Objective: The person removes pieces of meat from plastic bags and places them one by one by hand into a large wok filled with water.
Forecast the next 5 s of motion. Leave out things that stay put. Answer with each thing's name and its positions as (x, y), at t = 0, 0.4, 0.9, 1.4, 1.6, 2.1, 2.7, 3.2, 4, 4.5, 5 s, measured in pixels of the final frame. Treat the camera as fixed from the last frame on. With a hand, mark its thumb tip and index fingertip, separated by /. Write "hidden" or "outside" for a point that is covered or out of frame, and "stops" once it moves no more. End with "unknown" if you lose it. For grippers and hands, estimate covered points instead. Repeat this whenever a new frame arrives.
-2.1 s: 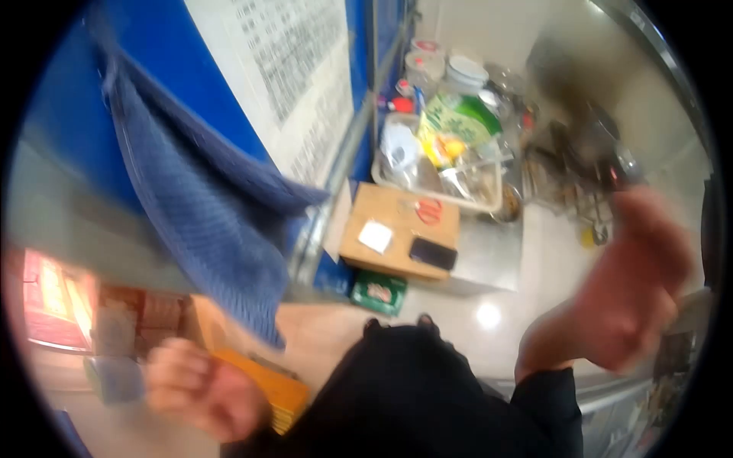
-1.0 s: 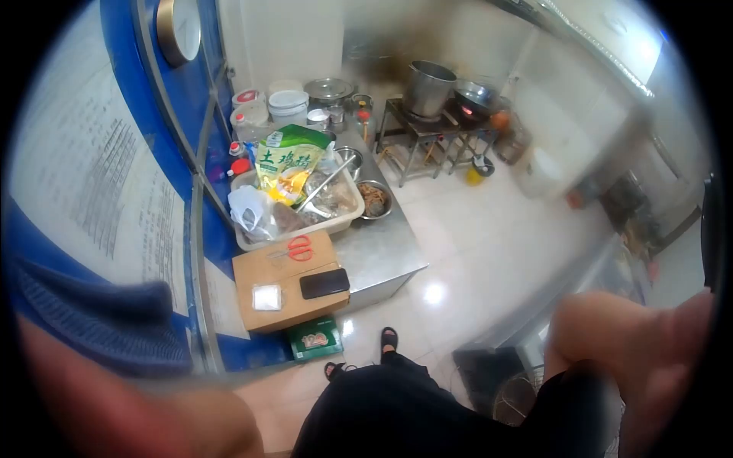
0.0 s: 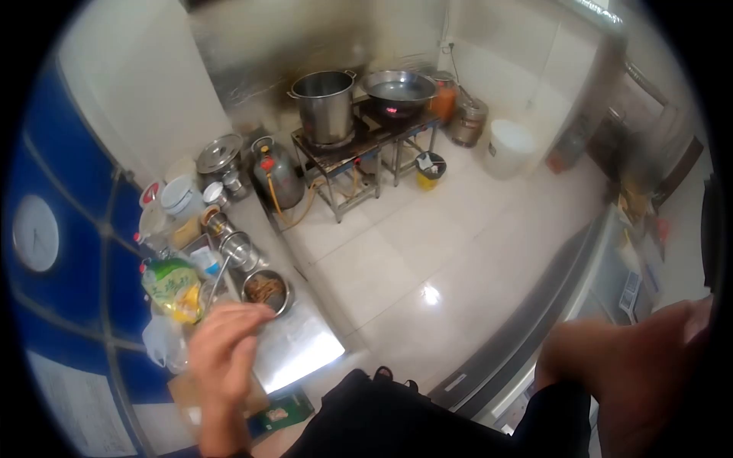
left hand: (253, 337)/(261, 315) (382, 278)/(382, 276) (424, 172)/(421, 173) (413, 231)/(416, 238) (427, 216)/(430, 220) (416, 112)/(415, 116) (522, 166)/(523, 170) (506, 160)/(506, 164) (448, 141)/(448, 146) (450, 159)/(451, 165) (481, 131)/(479, 136)
right hand: (625, 425)/(641, 418) (453, 249)/(448, 241) (507, 271)/(509, 276) (492, 125)/(491, 128) (466, 96)/(464, 98) (419, 76)/(417, 72) (408, 93)/(406, 95) (407, 59)/(405, 57) (428, 77)/(419, 71) (482, 97)/(481, 99) (465, 91)/(466, 91)

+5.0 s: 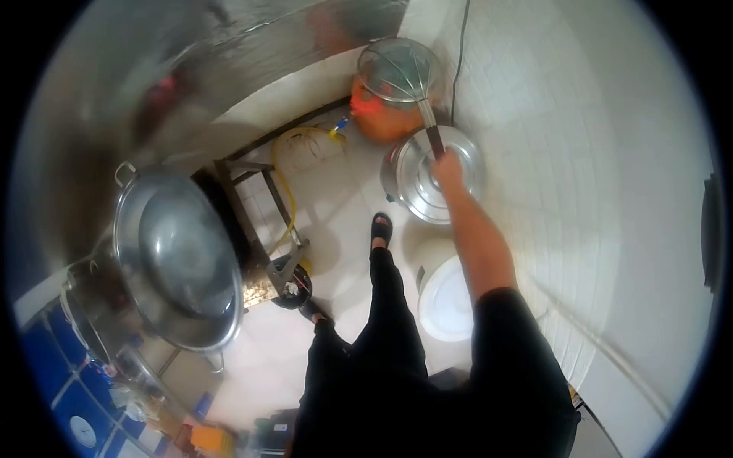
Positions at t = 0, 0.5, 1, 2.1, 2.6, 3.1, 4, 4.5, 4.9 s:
wire skimmer with wooden handle: (421, 103) (450, 124) (460, 211) (465, 221) stops
white lidded bucket: (447, 298) (447, 298) (447, 298) (447, 298) (447, 298) (447, 298) (460, 291) (460, 283) (462, 284)
left hand: (306, 407)/(305, 402) (311, 398)/(310, 394) (301, 401)/(297, 398) (352, 425)/(352, 421) (357, 429)/(356, 423) (300, 364)/(302, 363) (422, 305)/(419, 305) (426, 288)/(421, 288) (404, 326)/(401, 320)
right hand: (435, 159)/(444, 154) (461, 184)/(470, 181) (469, 247)/(482, 239) (395, 69)/(399, 72) (389, 70)/(396, 69) (409, 328)/(413, 328) (462, 337)/(460, 336) (452, 331)/(451, 330) (459, 336)/(462, 336)

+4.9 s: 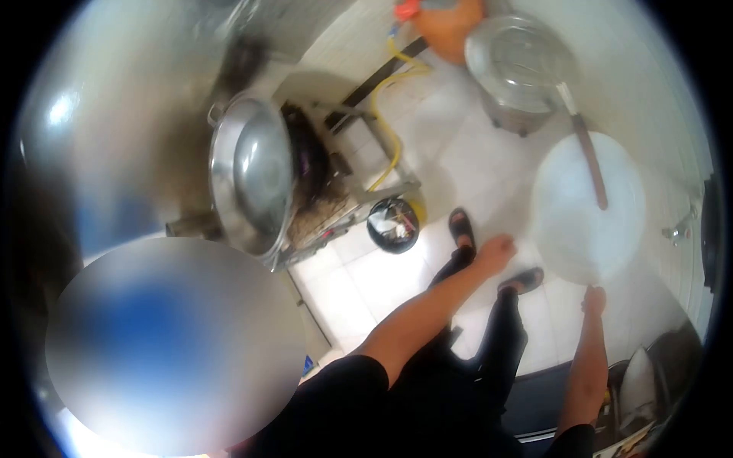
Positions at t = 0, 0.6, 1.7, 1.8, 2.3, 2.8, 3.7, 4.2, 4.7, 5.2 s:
left hand: (510, 246)/(507, 239) (328, 244)/(332, 241) (396, 287)/(396, 289) (399, 297)/(401, 303) (495, 360)/(487, 358) (622, 349)/(618, 345) unknown
right hand: (588, 284)/(592, 288) (486, 276)/(490, 270) (500, 327)/(508, 314) (532, 374)/(539, 363) (534, 437)/(536, 435) (594, 444)/(593, 439) unknown

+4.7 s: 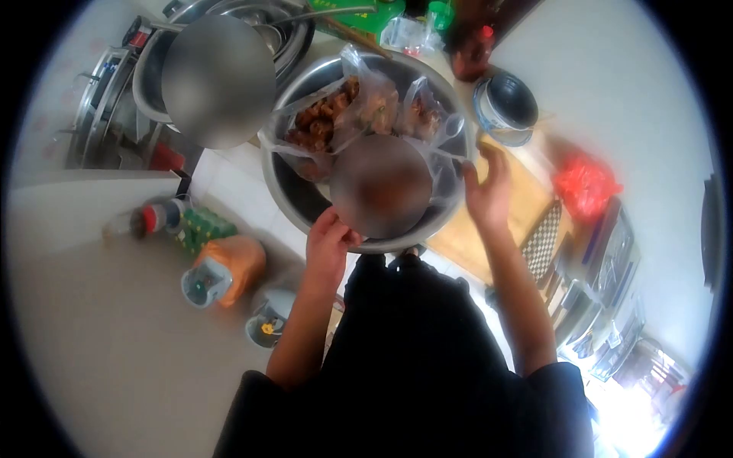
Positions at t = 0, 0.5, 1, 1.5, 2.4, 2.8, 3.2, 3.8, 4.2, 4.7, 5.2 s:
clear plastic bag of large meat pieces: (389, 189) (389, 185) (389, 179) (391, 180) (415, 185) (548, 266) (580, 327) (538, 263) (539, 256) (545, 255) (548, 258)
left hand: (345, 218)/(352, 202) (346, 217)/(355, 203) (341, 212)/(352, 201) (344, 212)/(356, 203) (367, 203)/(381, 202) (410, 262)/(436, 241) (589, 257)/(579, 259) (521, 240)/(519, 241) (520, 235)/(518, 237) (533, 231)/(534, 231) (538, 237)/(538, 236)
right hand: (470, 158)/(470, 154) (387, 183)/(385, 169) (394, 170)/(402, 159) (383, 176)/(389, 161) (453, 150)/(446, 164) (612, 242)/(590, 253) (632, 320)/(620, 315) (555, 287)/(551, 292) (559, 283)/(554, 286) (561, 282)/(555, 287) (563, 278)/(556, 283)

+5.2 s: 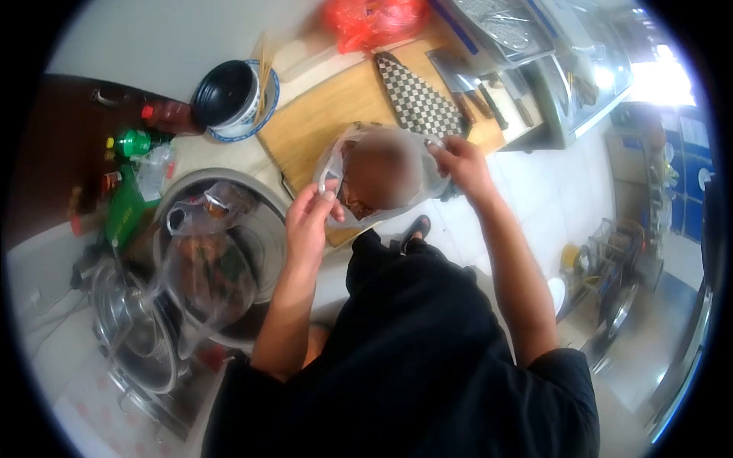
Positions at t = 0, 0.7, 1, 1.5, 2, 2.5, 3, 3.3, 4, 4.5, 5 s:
clear plastic bag of large meat pieces: (381, 172) (390, 175) (505, 185) (580, 233) (589, 282) (564, 304) (551, 307) stops
left hand: (330, 194)/(337, 183) (408, 168)/(416, 178) (622, 218)/(602, 211) (631, 247)/(626, 248) (627, 292)/(625, 290) (595, 321)/(594, 318) (581, 327)/(578, 326) stops
right hand: (433, 148)/(436, 157) (542, 201)/(534, 211) (611, 247)/(603, 252) (618, 284)/(614, 281) (606, 317)/(605, 315) (581, 326)/(581, 325) (574, 326)/(574, 324) (580, 326)/(577, 328) (552, 318)/(550, 314) stops

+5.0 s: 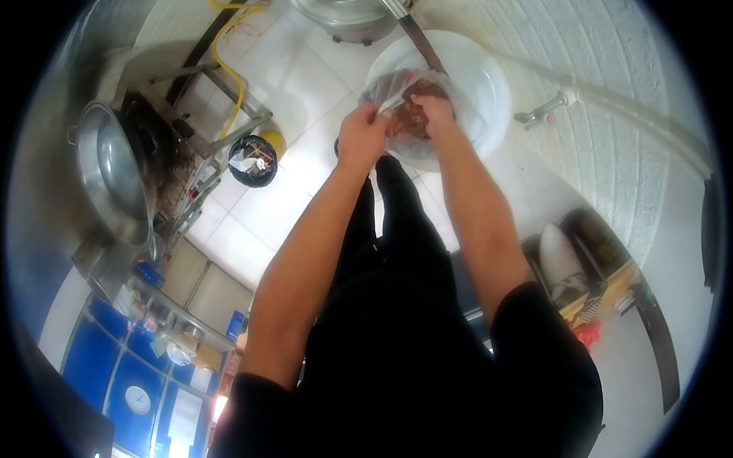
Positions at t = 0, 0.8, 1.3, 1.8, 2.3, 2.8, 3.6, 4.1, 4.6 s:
large flat piece of brown meat: (410, 117) (412, 109) (426, 134) (114, 181) (139, 160) (125, 162) stops
left hand: (389, 114)/(388, 119) (375, 105)/(377, 108) (339, 151)/(336, 134) (283, 269)/(286, 272) (298, 304)/(303, 301) (246, 253)/(251, 250) (365, 105)/(369, 115) (368, 104)/(369, 113) (376, 105)/(377, 112)
right hand: (413, 96)/(417, 98) (426, 86)/(426, 95) (443, 149)/(453, 137) (90, 213)/(94, 196) (116, 179)/(123, 172) (147, 92)/(156, 72) (412, 133)/(429, 107) (408, 129)/(412, 98) (408, 131)/(420, 101)

